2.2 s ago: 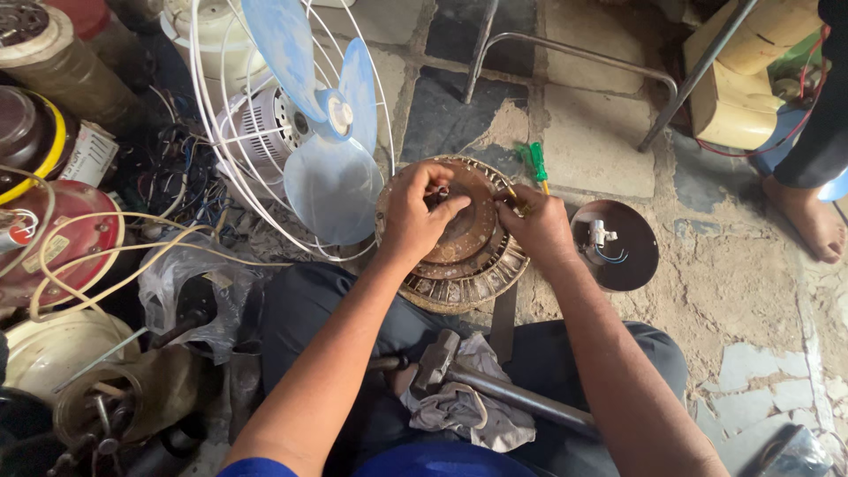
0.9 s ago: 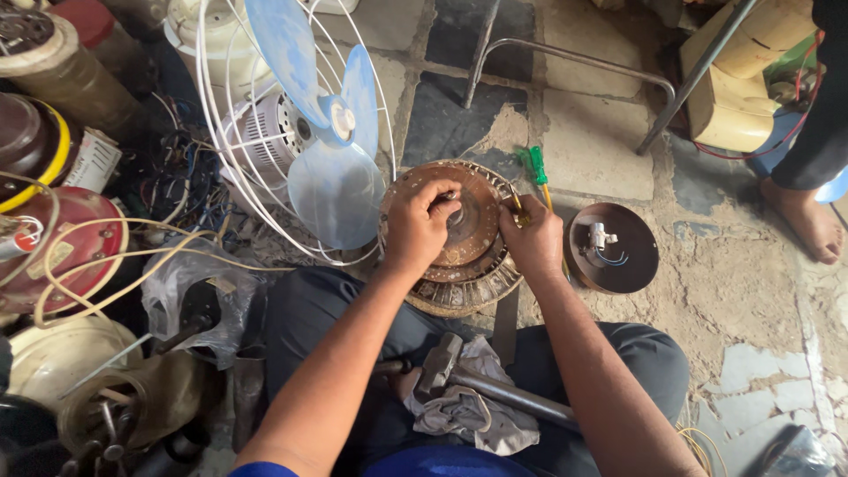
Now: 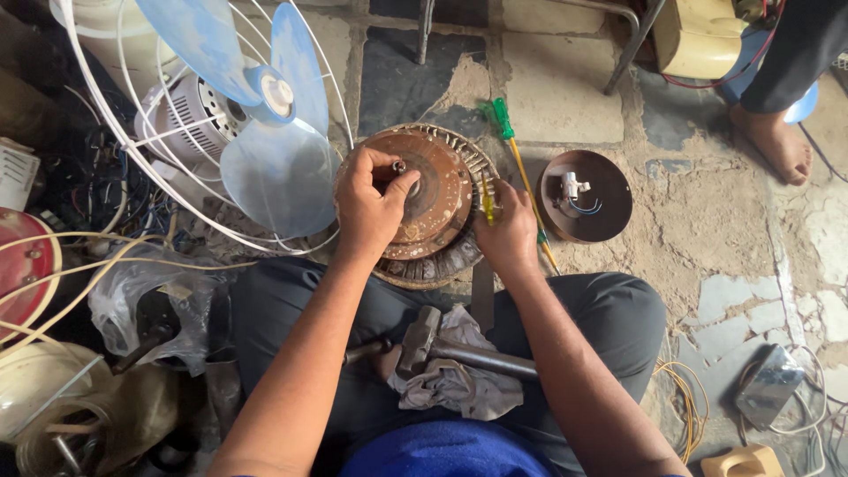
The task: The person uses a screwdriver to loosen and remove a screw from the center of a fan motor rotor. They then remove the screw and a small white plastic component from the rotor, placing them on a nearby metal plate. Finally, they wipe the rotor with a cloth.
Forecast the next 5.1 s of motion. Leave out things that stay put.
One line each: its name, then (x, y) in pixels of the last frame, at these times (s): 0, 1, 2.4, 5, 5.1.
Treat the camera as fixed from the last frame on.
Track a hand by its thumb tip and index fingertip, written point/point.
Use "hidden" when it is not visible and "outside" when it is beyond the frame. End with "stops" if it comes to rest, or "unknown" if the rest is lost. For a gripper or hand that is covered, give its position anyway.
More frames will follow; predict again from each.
long screwdriver with green handle and yellow shaft: (521, 170) (510, 159) (516, 53) hidden (528, 57)
small yellow screwdriver: (488, 204) (471, 214) stops
left hand: (413, 173)/(392, 166) (415, 181)/(366, 134) (484, 149)/(482, 131) (430, 166)/(424, 143) (428, 162)/(424, 142)
right hand: (485, 215)/(497, 181) (506, 207)/(510, 185) outside unknown

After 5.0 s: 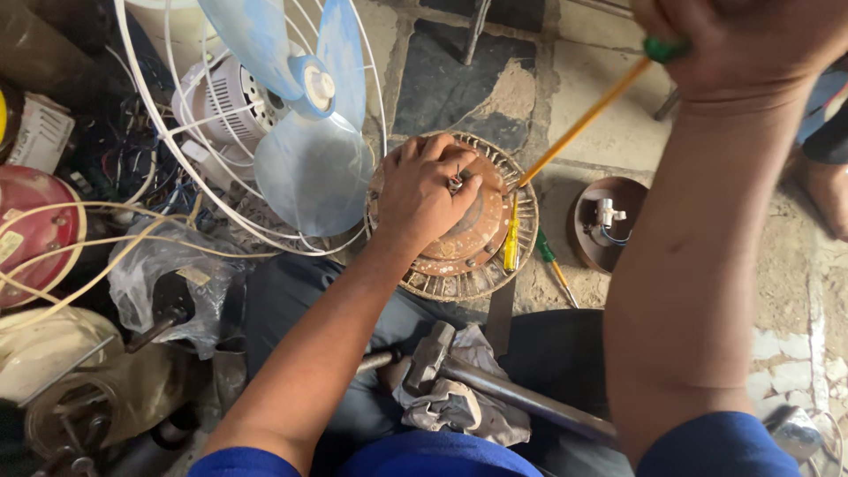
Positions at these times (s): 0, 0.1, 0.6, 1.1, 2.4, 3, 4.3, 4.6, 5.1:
long screwdriver with green handle and yellow shaft: hidden (613, 95) (616, 131) (637, 127) (635, 134) (637, 129) (633, 128) (638, 126) (631, 124)
left hand: (474, 182)/(471, 156) (472, 178)/(472, 155) (466, 179)/(474, 159) (465, 179)/(470, 156) (449, 173)/(436, 139) stops

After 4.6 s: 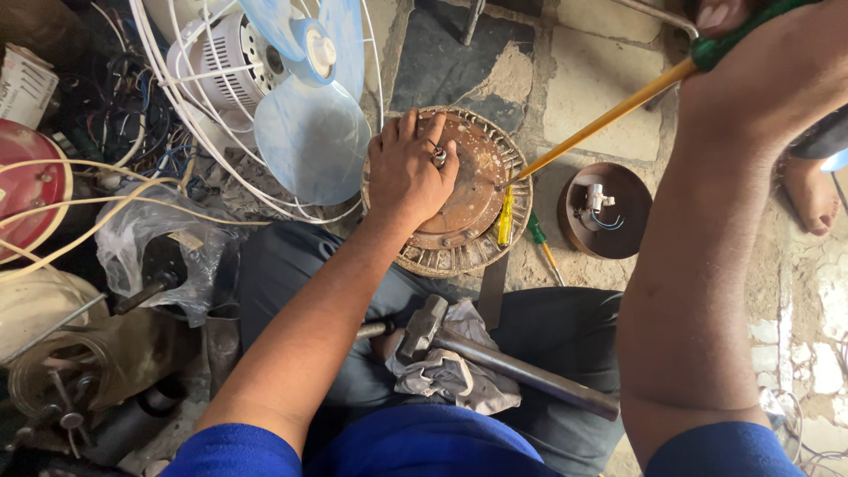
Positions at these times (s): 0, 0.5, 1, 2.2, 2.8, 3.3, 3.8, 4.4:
long screwdriver with green handle and yellow shaft: (636, 99) (629, 98) (612, 88) (609, 96) (627, 122) (618, 119) (663, 109) (657, 124)
left hand: (449, 147)/(437, 113) (450, 147)/(437, 112) (453, 147)/(440, 113) (450, 149)/(439, 114) (458, 151)/(446, 117) (461, 147)/(449, 117) (467, 153)/(427, 117) (446, 151)/(442, 115)
right hand: outside/(741, 20) outside/(729, 28) outside outside outside/(742, 19) (814, 0)/(773, 51) outside/(791, 49) outside/(799, 77)

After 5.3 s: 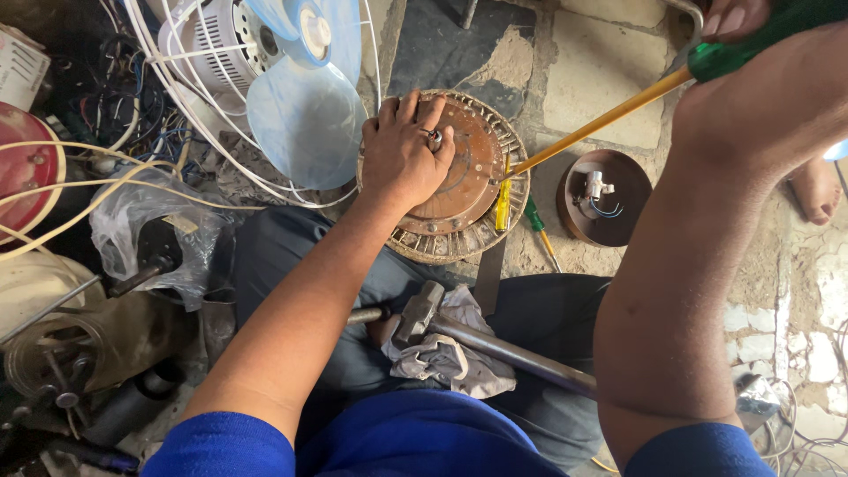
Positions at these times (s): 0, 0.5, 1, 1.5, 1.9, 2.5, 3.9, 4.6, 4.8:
long screwdriver with green handle and yellow shaft: (632, 103) (631, 106) (646, 116) (644, 129) (657, 117) (647, 128) (633, 119) (630, 123) (647, 129)
right hand: outside/(763, 37) (840, 23)/(765, 48) outside/(805, 49) outside/(792, 72) outside/(808, 90) (820, 40)/(792, 100) (792, 33)/(760, 76) (802, 32)/(776, 66) (811, 35)/(775, 54)

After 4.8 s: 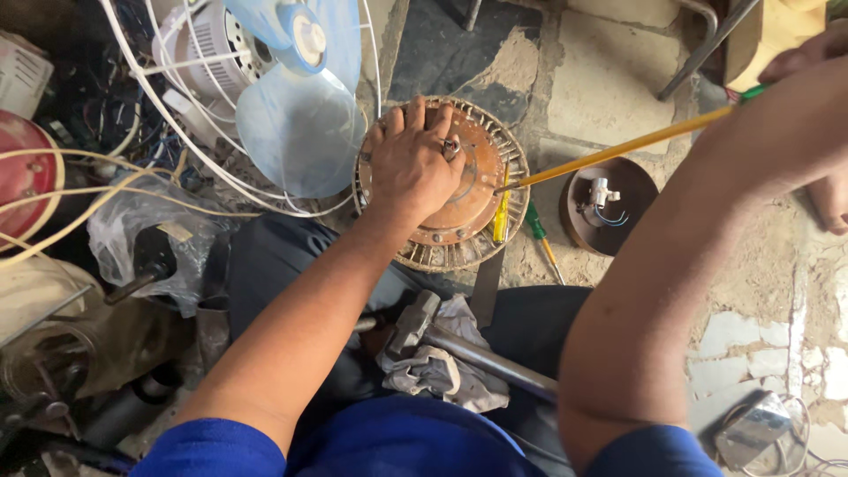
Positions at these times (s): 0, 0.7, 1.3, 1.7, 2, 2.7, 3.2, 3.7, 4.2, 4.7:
long screwdriver with green handle and yellow shaft: (656, 136) (649, 118) (640, 111) hidden hidden hidden hidden hidden hidden hidden
left hand: (454, 144)/(445, 102) (455, 145)/(447, 103) (456, 143)/(445, 101) (455, 140)/(447, 100) (455, 140)/(447, 101) (457, 140)/(449, 101) (455, 142)/(447, 102) (454, 144)/(444, 103) (453, 141)/(443, 100) (504, 166)/(509, 169)
right hand: (833, 42)/(794, 61) (847, 13)/(797, 48) (833, 7)/(799, 57) unknown

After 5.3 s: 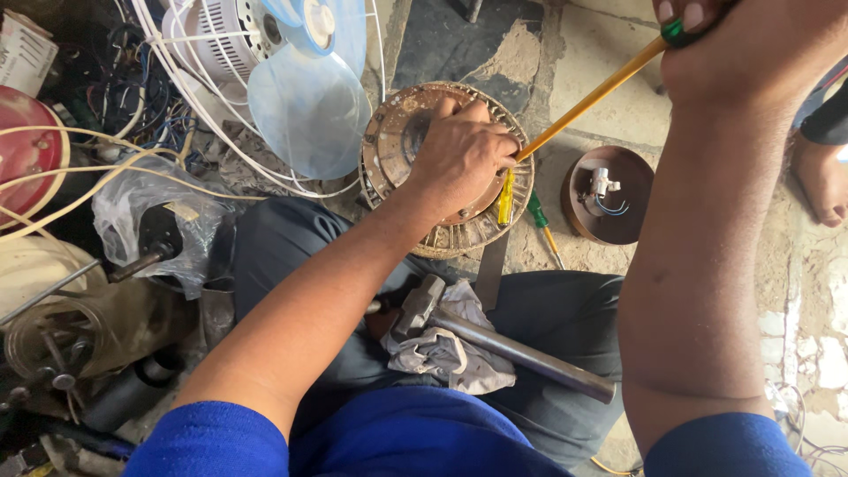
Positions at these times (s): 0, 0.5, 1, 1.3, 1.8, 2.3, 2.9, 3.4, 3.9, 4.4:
long screwdriver with green handle and yellow shaft: (610, 85) (624, 91) (637, 96) (643, 99) (657, 125) (629, 112) (630, 110) (625, 106) (636, 112) (624, 119)
round rusty brown fan motor: (439, 158) (438, 157) (439, 155) (442, 157) (444, 157) (448, 153) stops
left hand: (515, 165)/(504, 160) (516, 163)/(507, 158) (517, 163)/(508, 160) (495, 147)/(519, 121) (466, 113)/(476, 116) (472, 125)/(479, 99) (464, 145)/(482, 119) (466, 140)/(475, 127) (487, 168)/(456, 70) (483, 155)/(461, 91)

